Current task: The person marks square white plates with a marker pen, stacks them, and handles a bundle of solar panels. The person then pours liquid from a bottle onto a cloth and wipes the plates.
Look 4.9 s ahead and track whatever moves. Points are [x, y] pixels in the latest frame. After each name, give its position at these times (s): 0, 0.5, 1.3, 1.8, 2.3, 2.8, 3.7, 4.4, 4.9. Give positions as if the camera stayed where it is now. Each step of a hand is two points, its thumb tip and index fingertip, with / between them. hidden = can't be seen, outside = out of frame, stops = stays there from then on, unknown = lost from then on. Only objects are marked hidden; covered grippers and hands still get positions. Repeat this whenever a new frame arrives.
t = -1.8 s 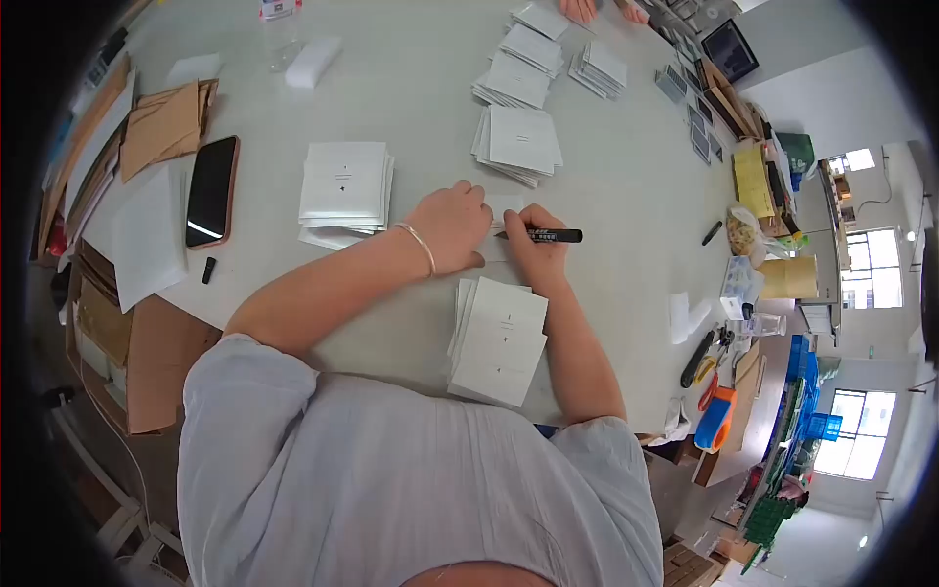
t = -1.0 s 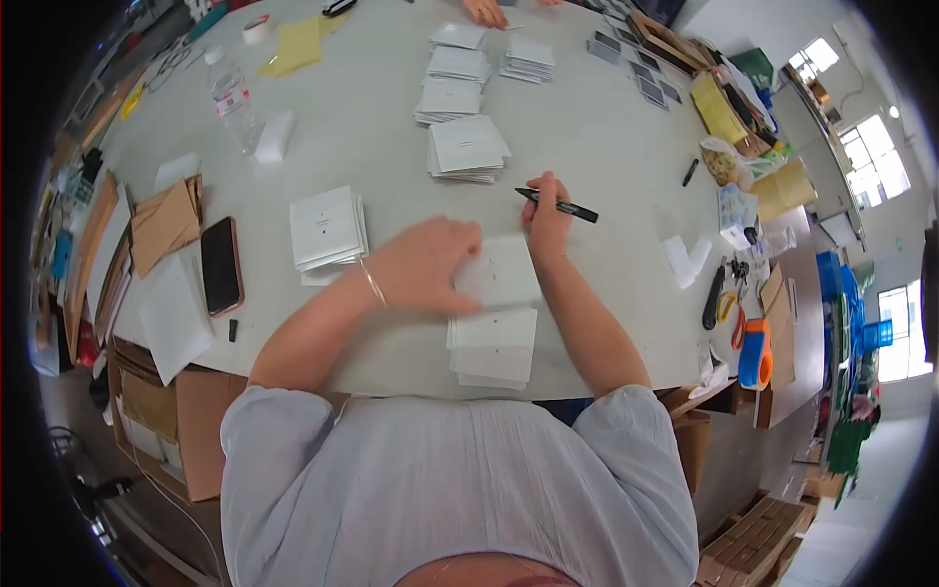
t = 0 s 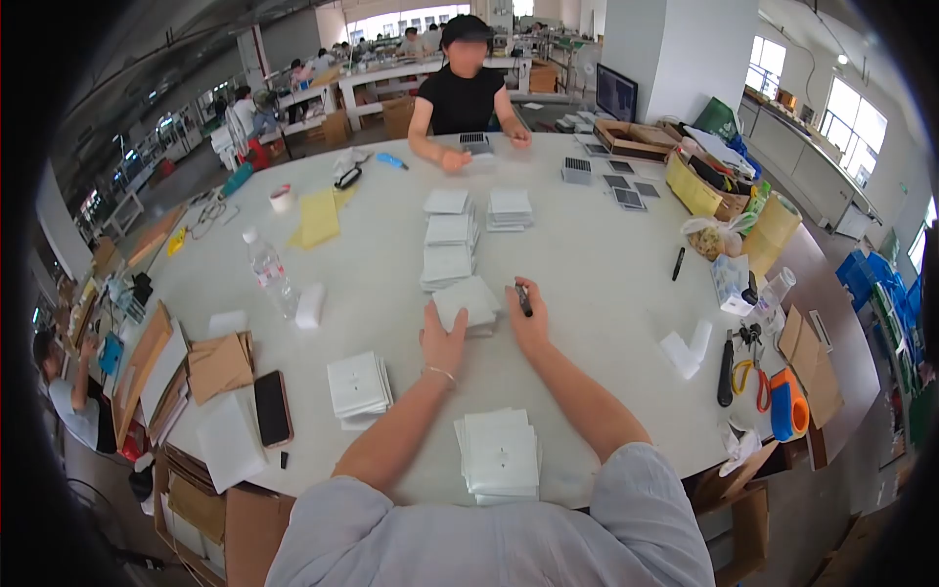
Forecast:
black marker pen: [524, 299] [498, 308] [521, 334] [528, 331] [520, 343] [506, 350] [516, 345] [530, 320] [503, 310]
stack of square white plates: [467, 305] [466, 306] [483, 327] [489, 335] [488, 337] [480, 342] stops
left hand: [463, 313]/[428, 303] [476, 320]/[437, 306] [491, 362]/[461, 331] [500, 313]/[467, 309] [490, 314]/[466, 308] [486, 325]/[472, 309] [488, 385]/[478, 312] [464, 317]/[450, 307] [471, 320]/[453, 309]
right hand: [509, 290]/[517, 283] [485, 301]/[497, 283] [505, 330]/[517, 308] [513, 323]/[521, 303] [502, 368]/[503, 307] [496, 374]/[490, 324] [499, 375]/[495, 318] [514, 315]/[514, 293] [485, 312]/[488, 290]

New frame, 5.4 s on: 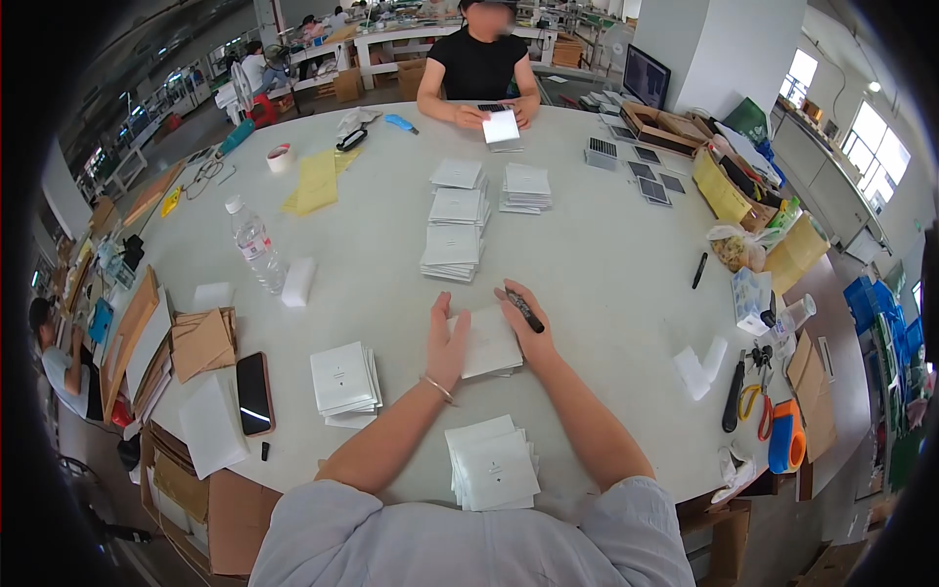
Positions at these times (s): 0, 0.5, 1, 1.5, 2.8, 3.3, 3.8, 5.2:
black marker pen: [524, 310] [519, 314] [540, 316] [526, 322] [525, 339] [546, 326] [541, 318] [525, 336]
square white plate: hidden hidden [494, 340] [494, 340] [494, 340] [494, 340] [514, 461] [505, 465]
left hand: [464, 315]/[446, 296] [466, 312]/[449, 281] [490, 358]/[466, 300] [489, 370]/[475, 313] [487, 372]/[472, 318] [488, 368]/[472, 314] [494, 482]/[492, 444] [482, 370]/[469, 332]
right hand: [503, 306]/[505, 284] [490, 319]/[513, 283] [518, 293]/[507, 288] [492, 307]/[501, 326] [493, 325]/[504, 340] [518, 309]/[521, 327] [515, 296]/[518, 316] [491, 325]/[502, 340]

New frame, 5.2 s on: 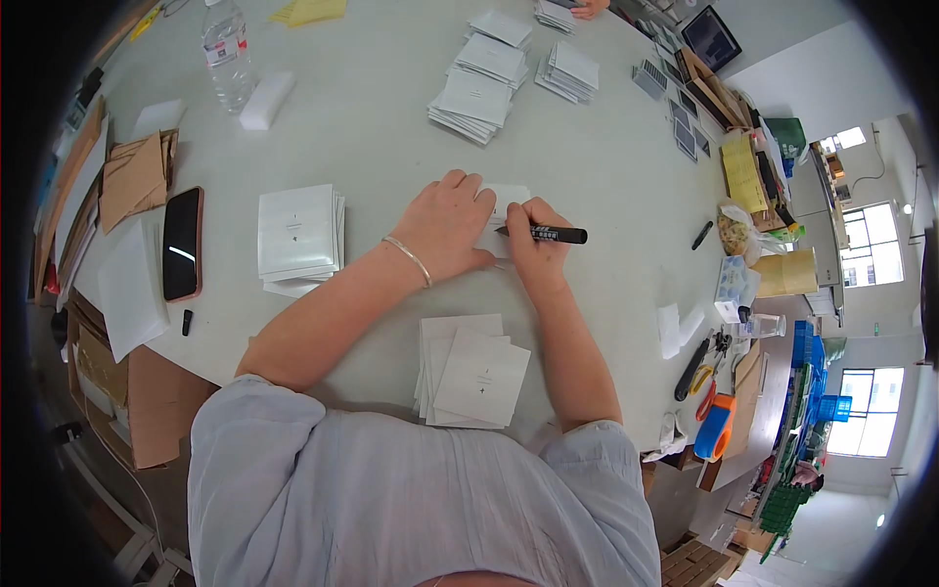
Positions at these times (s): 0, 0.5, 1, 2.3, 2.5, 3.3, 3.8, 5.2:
black marker pen: [544, 233] [583, 231] [586, 230] [543, 218] [537, 219] [542, 230] [551, 228] [594, 222]
square white plate: [497, 219] [497, 219] [498, 366] [488, 362] stops
square white plate: hidden hidden [495, 219] [495, 219] [495, 219] [495, 219] [495, 219] [508, 253]
left hand: [480, 258]/[480, 208] [488, 252]/[482, 207] [489, 387]/[484, 322] [498, 255]/[489, 185] [497, 254]/[488, 184] [497, 258]/[491, 184] [496, 260]/[489, 183] [491, 292]/[499, 233]
right hand: [508, 208]/[516, 229] [564, 199]/[558, 220] [571, 195]/[562, 214] [510, 191]/[518, 207] [516, 198]/[524, 214] [513, 208]/[520, 223] [521, 205]/[525, 226] [579, 187]/[569, 207]

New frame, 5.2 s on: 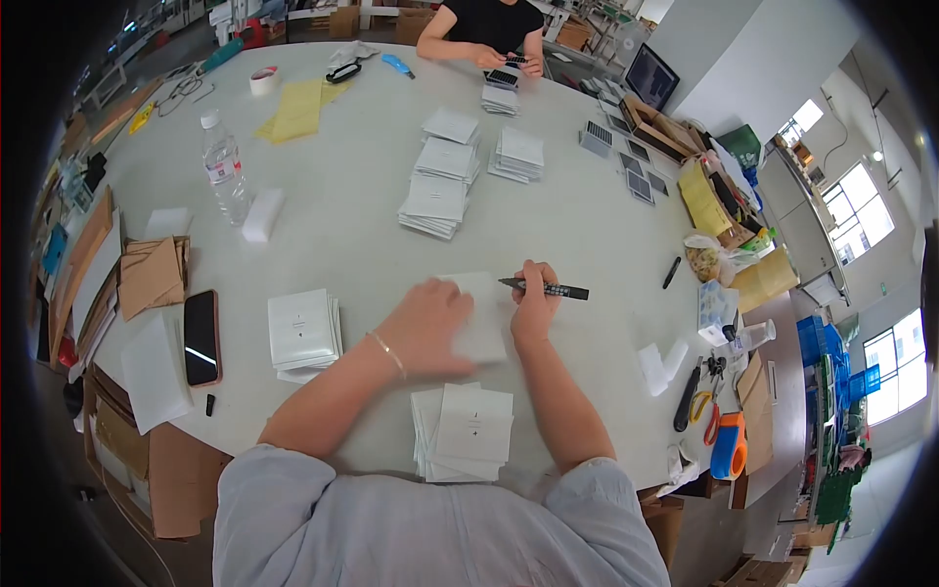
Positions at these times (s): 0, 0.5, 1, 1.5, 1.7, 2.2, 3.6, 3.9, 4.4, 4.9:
black marker pen: [546, 288] [509, 290] [502, 293] [511, 302] [506, 304] [526, 297] [502, 292] [509, 296] [507, 302] [530, 287]
square white plate: [474, 329] [469, 364] stops
square white plate: hidden hidden hidden hidden hidden hidden [462, 304] [462, 304] [462, 304] [475, 341]
left hand: [465, 362]/[464, 313] [463, 342]/[450, 299] [455, 343]/[448, 288] [455, 343]/[448, 287] [455, 342]/[447, 287] [455, 340]/[447, 288] [456, 339]/[444, 295] [457, 339]/[444, 295] [457, 337]/[443, 294] [462, 372]/[445, 329]
right hand: [527, 261]/[522, 280] [478, 274]/[486, 291] [474, 277]/[484, 291] [479, 287]/[488, 304] [474, 290]/[483, 304] [499, 277]/[501, 294] [473, 275]/[484, 291] [479, 281]/[487, 297] [476, 286]/[485, 302] [506, 266]/[506, 284]

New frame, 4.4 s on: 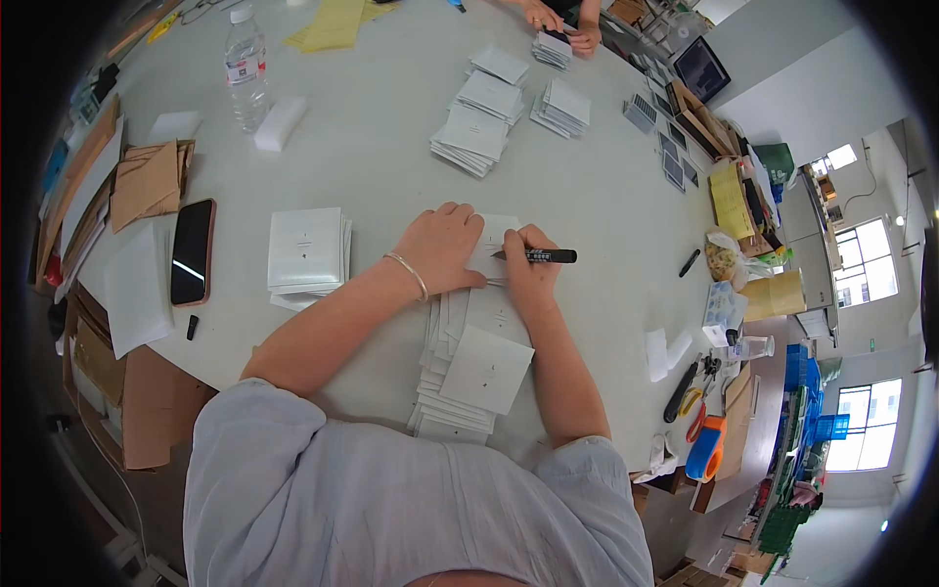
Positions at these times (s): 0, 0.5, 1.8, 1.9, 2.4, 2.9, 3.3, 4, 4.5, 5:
black marker pen: [537, 255] [565, 245] [535, 253] [534, 251] [538, 241] [531, 244] [532, 252] [563, 245] [533, 242] [535, 251]
square white plate: [491, 247] [499, 291] [477, 377] [477, 377] hidden hidden hidden hidden hidden hidden
square white plate: hidden hidden [490, 245] [490, 245] [490, 360] [484, 367] [484, 367] [484, 367] hidden hidden
square white plate: hidden hidden hidden hidden [487, 246] [487, 246] [487, 246] [497, 277] [460, 416] [460, 416]
left hand: [477, 283]/[470, 233] [480, 323]/[470, 272] [472, 282]/[469, 235] [472, 282]/[469, 235] [455, 373]/[466, 325] [473, 277]/[470, 233] [472, 280]/[468, 233] [471, 300]/[464, 253] [478, 275]/[473, 226] [472, 281]/[474, 231]
right hand: [507, 232]/[513, 251] [545, 217]/[541, 236] [507, 230]/[513, 250] [507, 233]/[513, 252] [513, 217]/[517, 236] [503, 223]/[510, 241] [503, 232]/[509, 251] [550, 217]/[542, 234] [504, 220]/[509, 237] [506, 232]/[511, 250]

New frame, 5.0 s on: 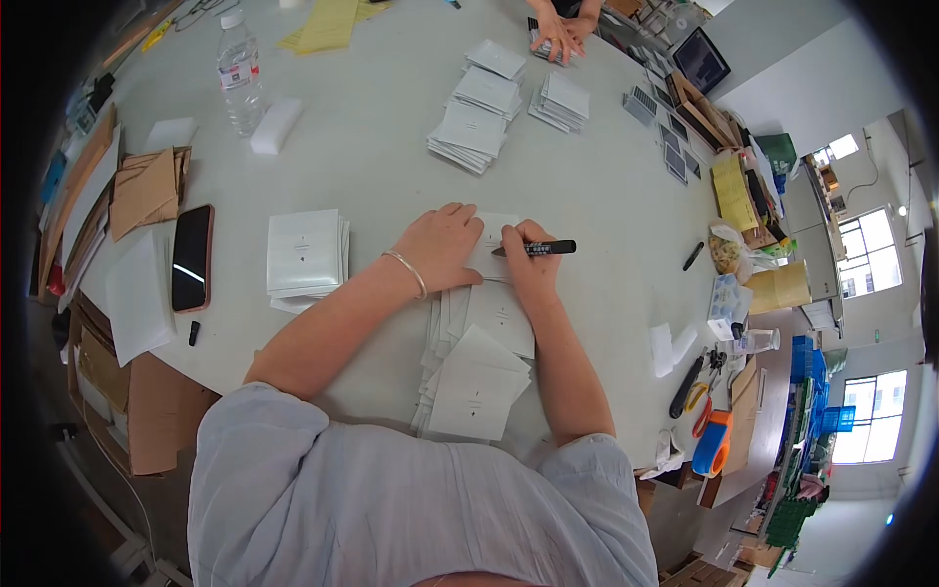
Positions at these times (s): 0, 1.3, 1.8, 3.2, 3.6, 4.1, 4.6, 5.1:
black marker pen: [536, 248] [532, 239] [536, 247] [570, 239] [563, 228] [570, 229] [563, 232] [554, 230]
left hand: [472, 280]/[474, 229] [479, 273]/[474, 226] [474, 279]/[473, 232] [489, 265]/[474, 212] [502, 280]/[489, 221] [502, 278]/[492, 224] [488, 274]/[483, 214] [494, 269]/[490, 208]
right hand: [505, 229]/[511, 248] [504, 217]/[509, 233] [504, 229]/[511, 246] [556, 212]/[549, 231] [542, 214]/[537, 230] [549, 208]/[547, 224] [545, 205]/[539, 223] [531, 205]/[529, 224]

